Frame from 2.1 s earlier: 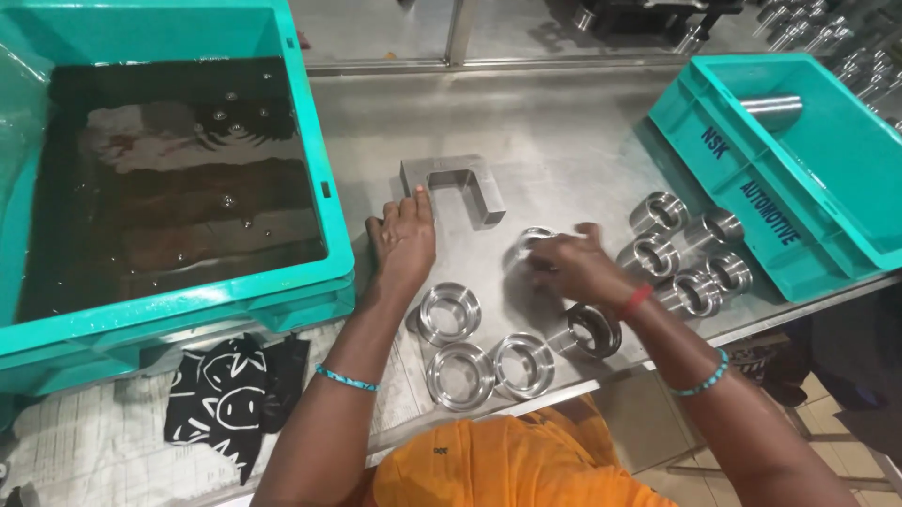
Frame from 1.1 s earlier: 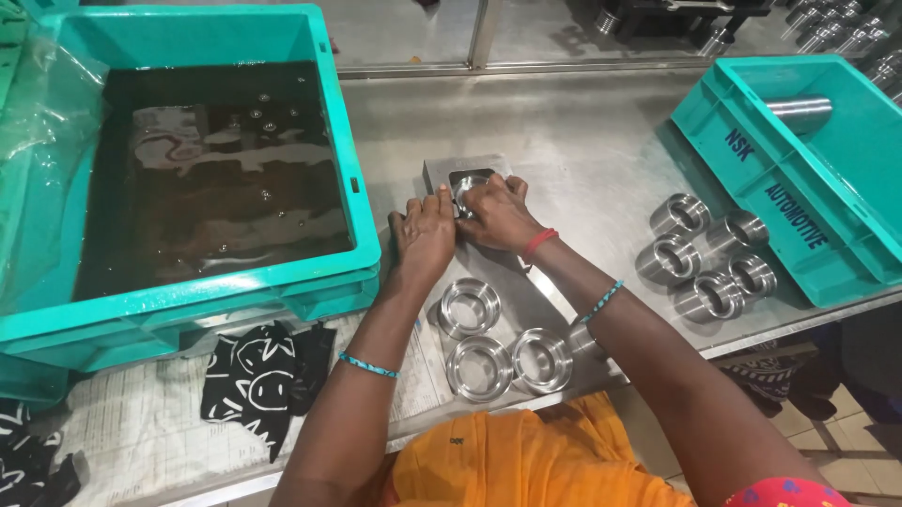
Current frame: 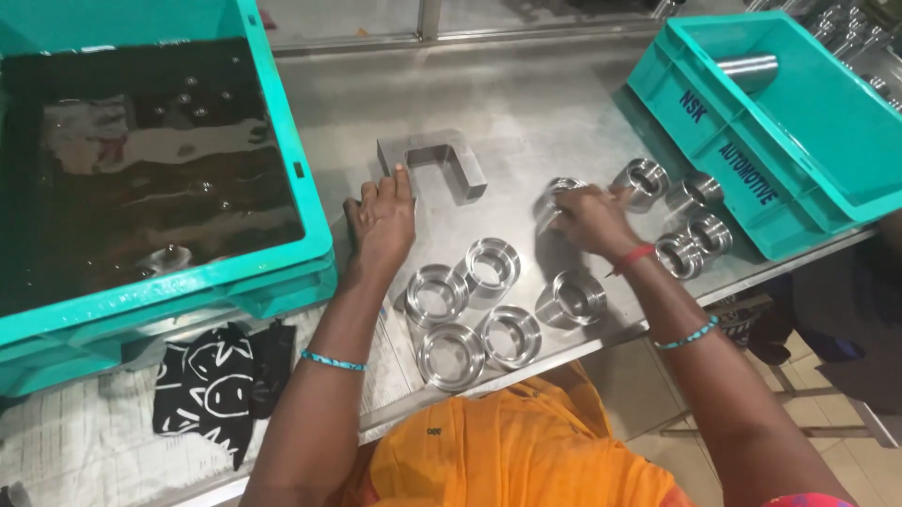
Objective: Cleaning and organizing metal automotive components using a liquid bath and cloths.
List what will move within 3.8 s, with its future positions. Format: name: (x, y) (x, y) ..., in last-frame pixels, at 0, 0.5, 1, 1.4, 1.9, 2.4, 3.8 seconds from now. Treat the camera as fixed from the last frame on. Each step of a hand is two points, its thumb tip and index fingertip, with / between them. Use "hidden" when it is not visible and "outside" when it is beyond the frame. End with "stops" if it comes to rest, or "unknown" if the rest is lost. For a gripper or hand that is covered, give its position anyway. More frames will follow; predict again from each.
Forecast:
shiny steel ring: (561, 203) (482, 221) (553, 216) (553, 216) (553, 216) (553, 216) hidden
bunch of steel rings: (437, 293) (437, 293) (437, 293) (448, 308) (466, 288) (271, 175) (140, 98)
left hand: (399, 204)/(396, 166) (401, 207)/(399, 169) (402, 205)/(398, 171) (409, 216)/(405, 184) (419, 323)/(416, 264) (408, 327)/(425, 271) (469, 313)/(480, 300)
right hand: (557, 226)/(556, 210) (492, 247)/(487, 236) (521, 275)/(500, 231) (482, 336)/(444, 309) (506, 285)/(480, 258) (355, 178)/(304, 172) (168, 102)/(171, 79)

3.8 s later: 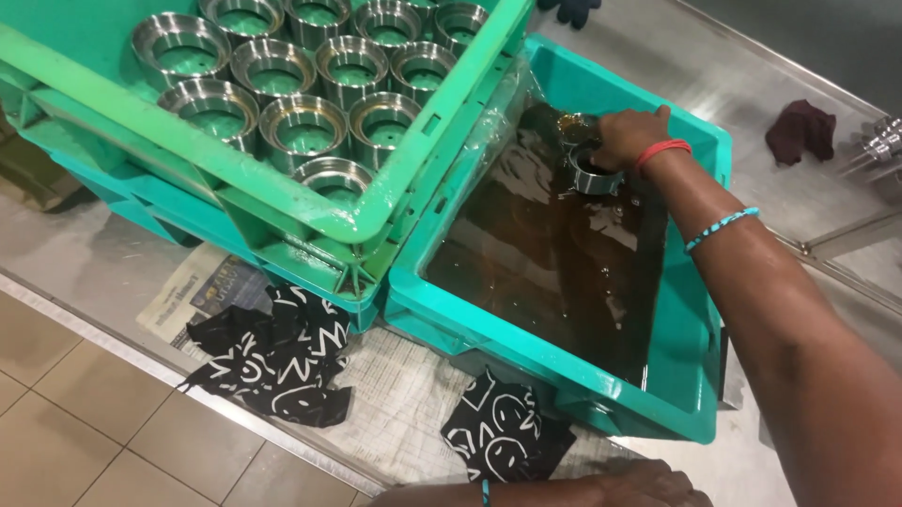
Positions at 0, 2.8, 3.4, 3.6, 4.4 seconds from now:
bunch of steel rings: (588, 152) (610, 191) (618, 197) (604, 183) (524, 258)

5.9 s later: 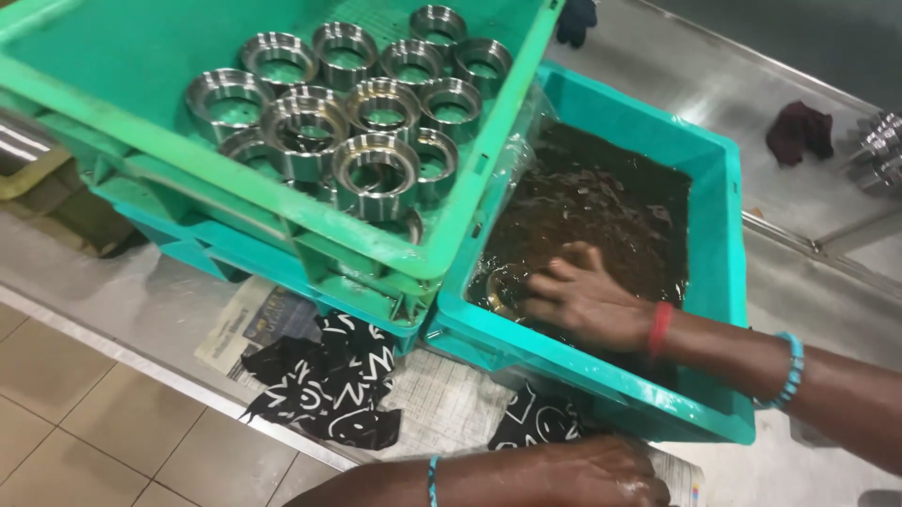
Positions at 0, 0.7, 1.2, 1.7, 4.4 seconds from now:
bunch of steel rings: (510, 289) (575, 27) (473, 82) (469, 55) (469, 55)
left hand: outside/(641, 502) (638, 498)/(646, 496) outside (641, 505)/outside (648, 497)/(655, 491)
right hand: (553, 321)/(530, 308) (569, 29)/(566, 5) (459, 74)/(460, 49) (592, 111)/(590, 100) unknown

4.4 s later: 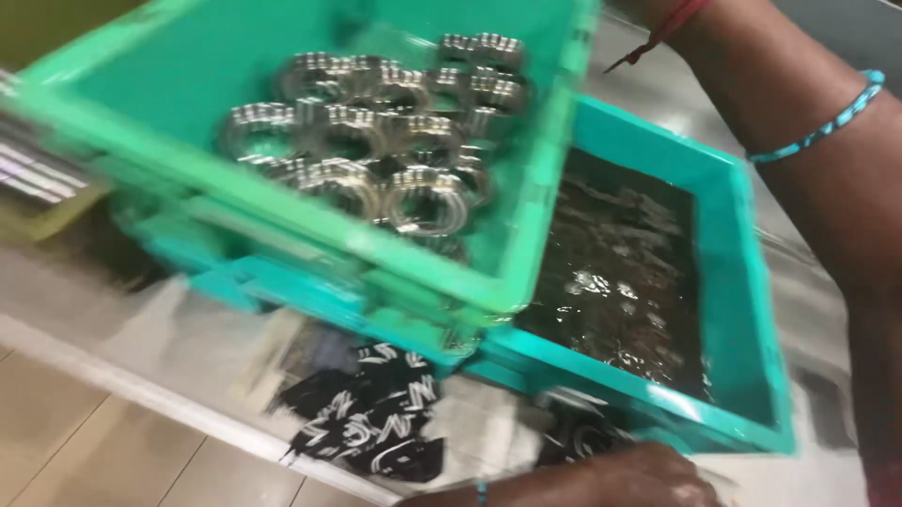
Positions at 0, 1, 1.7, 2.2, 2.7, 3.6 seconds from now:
shiny steel ring: hidden (620, 270) outside outside (365, 13) (365, 13)
left hand: (679, 506)/(684, 500) (663, 476)/(664, 470) (684, 478)/(693, 472) unknown

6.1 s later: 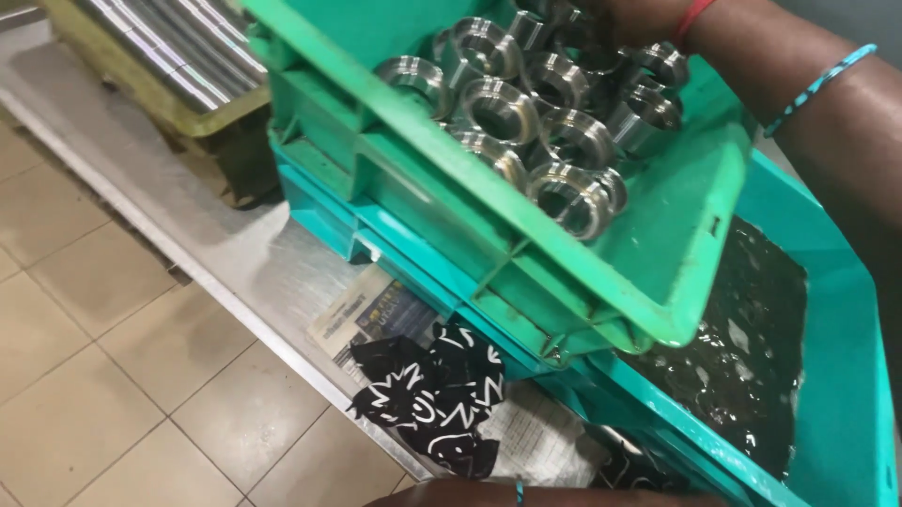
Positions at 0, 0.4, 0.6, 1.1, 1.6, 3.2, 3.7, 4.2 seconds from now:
shiny steel ring: (589, 37) hidden hidden hidden hidden (640, 27) (640, 27) hidden
shiny steel ring: (567, 204) (567, 204) (567, 204) (567, 204) (567, 204) (556, 194) (517, 172) (541, 192)
right hand: (605, 44)/(588, 28) (789, 183)/(792, 176) (796, 343)/(791, 307) (791, 465)/(740, 389) (746, 401)/(732, 328) (591, 222)/(542, 173) (548, 186)/(457, 157) (553, 193)/(480, 131)

